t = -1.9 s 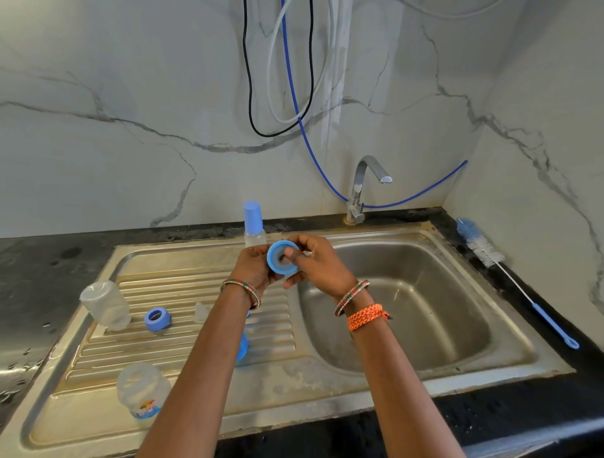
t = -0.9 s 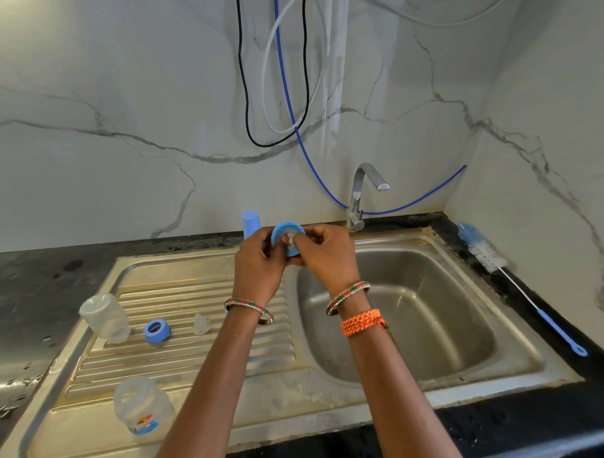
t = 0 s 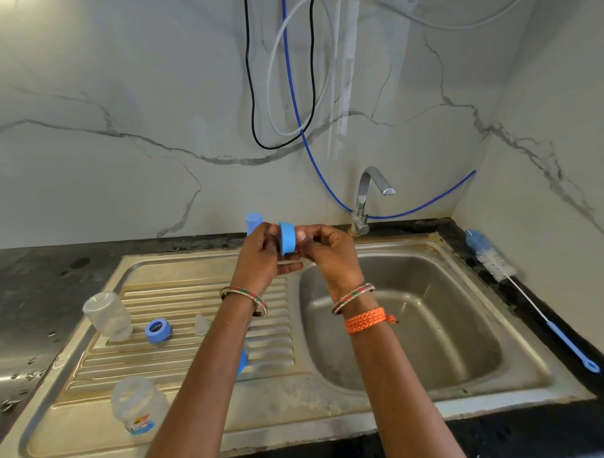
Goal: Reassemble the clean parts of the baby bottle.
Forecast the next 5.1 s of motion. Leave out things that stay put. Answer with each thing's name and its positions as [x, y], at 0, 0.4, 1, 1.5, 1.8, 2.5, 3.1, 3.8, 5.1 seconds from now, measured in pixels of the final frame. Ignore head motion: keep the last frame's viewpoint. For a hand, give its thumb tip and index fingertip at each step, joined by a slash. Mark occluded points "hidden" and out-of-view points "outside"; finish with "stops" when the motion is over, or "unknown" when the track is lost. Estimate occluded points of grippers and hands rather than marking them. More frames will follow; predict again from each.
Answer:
bright blue screw ring: [287, 238] [284, 235] [278, 242] [280, 242] [278, 248] [214, 310] [114, 401] hidden hidden
clear silicone nipple: [291, 235] [295, 236] [300, 237] [303, 237] [300, 242] [236, 301] [123, 378] [92, 268] [149, 350]
short clear bottle with cartoon print: [140, 406] [140, 406] [140, 406] [140, 406] [140, 406] [140, 406] [126, 421] [53, 323] [119, 413]
left hand: [278, 227]/[288, 230] [291, 228]/[295, 215] [283, 240]/[289, 225] [288, 249]/[285, 224] [283, 248]/[287, 228] [147, 286]/[152, 258] [140, 422]/[134, 384] [77, 319]/[81, 303] [141, 399]/[135, 378]
right hand: [297, 234]/[293, 231] [307, 223]/[297, 223] [292, 246]/[293, 227] [294, 244]/[295, 226] [293, 248]/[292, 232] [223, 314]/[219, 291] [117, 392]/[106, 383] [38, 285]/[82, 289] [115, 361]/[132, 368]

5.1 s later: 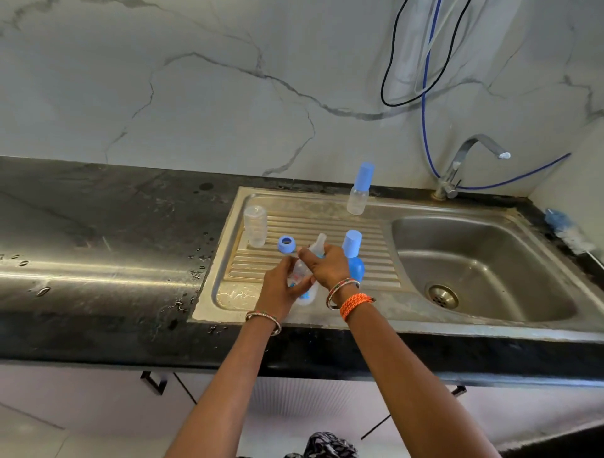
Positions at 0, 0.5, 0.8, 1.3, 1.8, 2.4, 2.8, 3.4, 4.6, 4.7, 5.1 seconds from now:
bright blue screw ring: hidden [306, 271] [322, 253] [425, 209] [443, 202] [437, 165] [415, 180] [334, 178] [318, 187] stops
clear silicone nipple: [319, 245] [308, 259] [323, 238] [435, 194] [456, 191] hidden hidden hidden hidden hidden hidden
short clear bottle with cartoon print: [303, 282] [303, 290] [324, 276] [413, 231] [427, 220] [424, 190] [402, 193] [330, 192] [316, 201] stops
bright blue dome cap: [356, 270] [356, 270] [360, 260] [450, 277] [476, 196] [443, 156] [424, 172] [338, 168] [318, 178] stops
tall plain clear bottle: [256, 226] [256, 226] [256, 226] [256, 226] [256, 226] [256, 226] [256, 226] [256, 226] [251, 218] [259, 201] [387, 148]
left hand: [316, 277]/[306, 263] [320, 291]/[298, 270] [338, 270]/[319, 257] [432, 218]/[417, 211] [448, 204]/[436, 209] [449, 162]/[433, 178] [434, 189]/[406, 176] [301, 187]/[306, 176] [238, 226]/[239, 221] [234, 217]/[235, 212] [332, 185]/[339, 179]
right hand: [296, 248]/[304, 256] [336, 265]/[353, 245] [355, 257]/[365, 243] [442, 267]/[448, 264] [479, 188]/[484, 186] [443, 145]/[439, 142] [415, 157]/[416, 165] [330, 182]/[339, 164] [247, 225]/[246, 203] [251, 209]/[255, 185] [375, 143]/[402, 134]

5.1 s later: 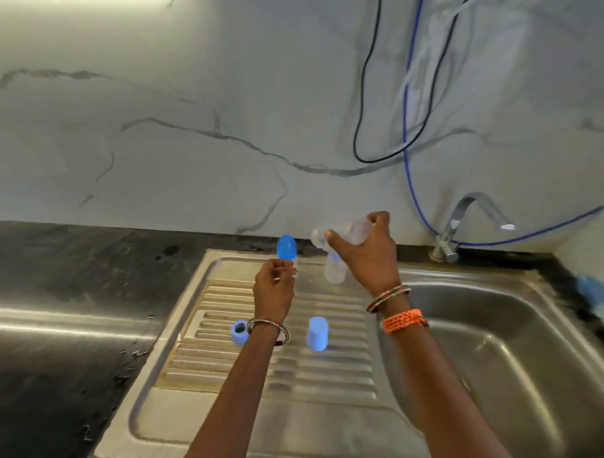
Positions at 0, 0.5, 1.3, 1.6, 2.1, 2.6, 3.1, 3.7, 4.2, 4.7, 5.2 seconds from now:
tall plain clear bottle: [342, 236] [464, 346] [440, 332] [416, 325] [339, 346] [247, 407] stops
periwinkle screw ring: [241, 332] [241, 332] [241, 332] [241, 332] [241, 332] [241, 332] [256, 287] [446, 331] [380, 306] [258, 299] [299, 295]
clear silicone nipple: [284, 334] [284, 334] [284, 334] [284, 334] [284, 334] [284, 334] [284, 334] [284, 334] [284, 334] [286, 334] [361, 281]
left hand: [286, 271]/[292, 266] [376, 321]/[389, 323] [406, 355]/[404, 358] [441, 341]/[417, 322] [353, 347]/[346, 324] [268, 427]/[258, 381] [212, 334]/[206, 292] [376, 300]/[385, 293] [372, 302]/[384, 313] [255, 287]/[260, 293] [296, 285]/[301, 288]
right hand: [325, 231]/[361, 218] [451, 350]/[463, 337] [440, 327]/[443, 327] [438, 309]/[406, 314] [356, 328]/[357, 370] [250, 328]/[239, 314] [250, 297]/[242, 270] [438, 350]/[444, 347] [374, 314]/[376, 303] [288, 341]/[278, 320] [369, 266]/[366, 273]

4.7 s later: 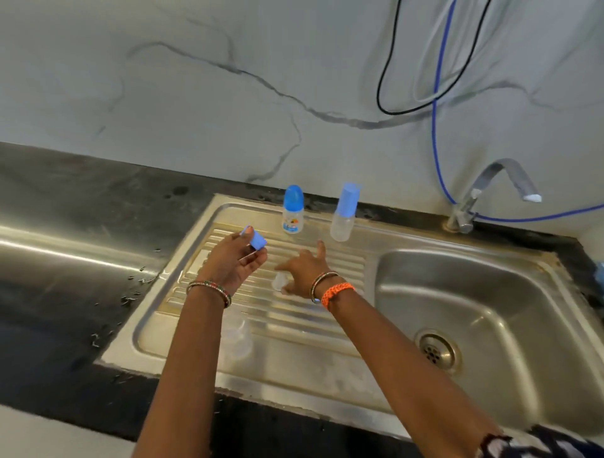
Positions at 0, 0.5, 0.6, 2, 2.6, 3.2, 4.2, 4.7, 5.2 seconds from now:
periwinkle screw ring: [255, 241] [296, 242] [320, 245] [388, 253] [369, 245] [372, 246] [368, 216] [427, 198] [491, 203]
clear silicone nipple: [281, 280] [359, 233] [425, 246] [400, 239] [378, 237] [376, 244] [365, 216] [419, 201] [483, 201]
left hand: [252, 228]/[256, 235] [294, 231]/[298, 235] [319, 234]/[322, 239] [388, 235]/[407, 251] [362, 229]/[382, 230] [363, 232]/[378, 238] [350, 214]/[357, 214] [422, 192]/[439, 203] [483, 203]/[483, 187]
right hand: [282, 286]/[275, 266] [369, 217]/[365, 223] [410, 249]/[410, 255] [412, 251]/[397, 226] [378, 243]/[377, 229] [379, 242]/[372, 229] [373, 220]/[360, 205] [433, 192]/[425, 188] [512, 204]/[503, 188]

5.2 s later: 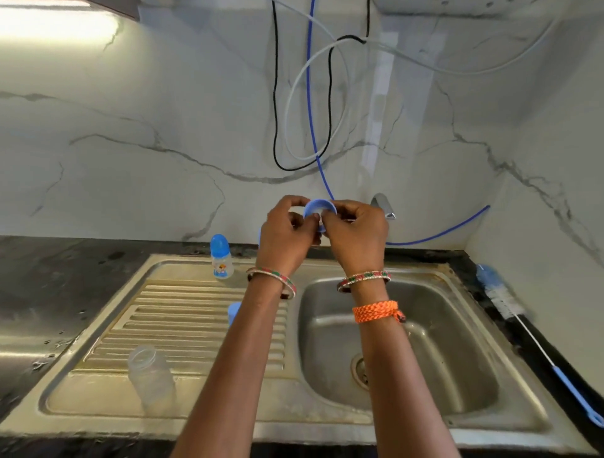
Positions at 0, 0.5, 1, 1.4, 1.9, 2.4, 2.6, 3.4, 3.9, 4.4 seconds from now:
tall plain clear bottle: [151, 377] [151, 377] [151, 377] [151, 377] [151, 377] [151, 377] [149, 377] [227, 218] [223, 232] [234, 242]
periwinkle screw ring: [320, 213] [313, 223] [329, 223] [330, 242] [274, 274] [183, 306] [157, 337] [230, 177] [224, 191] [233, 205]
clear silicone nipple: [320, 214] [313, 223] [330, 227] [330, 243] [279, 273] [198, 295] [170, 320] [231, 161] [230, 174] [236, 188]
left hand: [312, 213]/[311, 203] [305, 229]/[308, 211] [318, 212]/[321, 218] [324, 232]/[321, 234] [273, 265]/[276, 267] [152, 320]/[135, 291] [155, 401]/[133, 362] [208, 191]/[235, 202] [202, 207]/[229, 214] [215, 215]/[239, 227]
right hand: [326, 210]/[320, 202] [318, 225]/[316, 206] [335, 213]/[340, 219] [333, 241]/[334, 235] [287, 267]/[283, 263] [183, 306]/[178, 294] [159, 340]/[157, 319] [201, 165]/[216, 180] [225, 180]/[211, 187] [228, 196]/[224, 201]

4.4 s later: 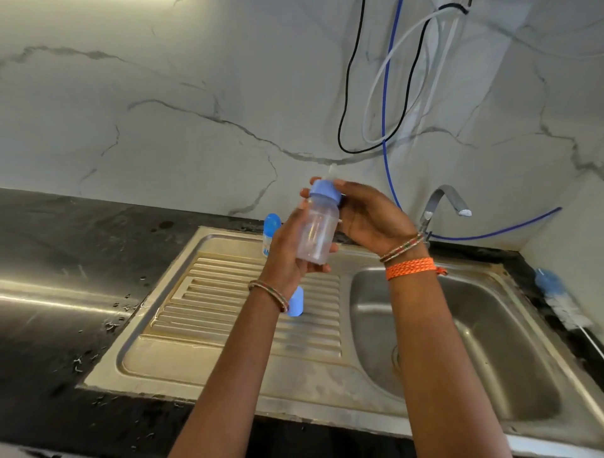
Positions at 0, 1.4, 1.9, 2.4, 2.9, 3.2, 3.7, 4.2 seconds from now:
tall plain clear bottle: [318, 229] [264, 285] [349, 302] [380, 304] [360, 260] [347, 238] [307, 242] [241, 251]
periwinkle screw ring: [326, 192] [276, 264] [367, 279] [399, 279] [379, 229] [357, 199] [317, 221] [245, 231]
clear silicone nipple: [331, 174] [281, 252] [372, 269] [403, 269] hidden hidden hidden hidden
periwinkle flat-topped cap: hidden [301, 297] [423, 363] [442, 272] [385, 211] [363, 178] [328, 205] [250, 217]
left hand: [308, 202]/[325, 215] [274, 274]/[262, 272] [353, 286]/[350, 286] [387, 284]/[378, 287] [358, 236]/[362, 242] [344, 205]/[343, 217] [331, 245]/[295, 223] [224, 276]/[207, 258]
right hand: [326, 183]/[313, 186] [301, 299]/[297, 283] [420, 346]/[424, 342] [436, 270]/[446, 259] [383, 204]/[392, 203] [362, 170]/[370, 171] [311, 207]/[331, 190] [233, 244]/[253, 224]

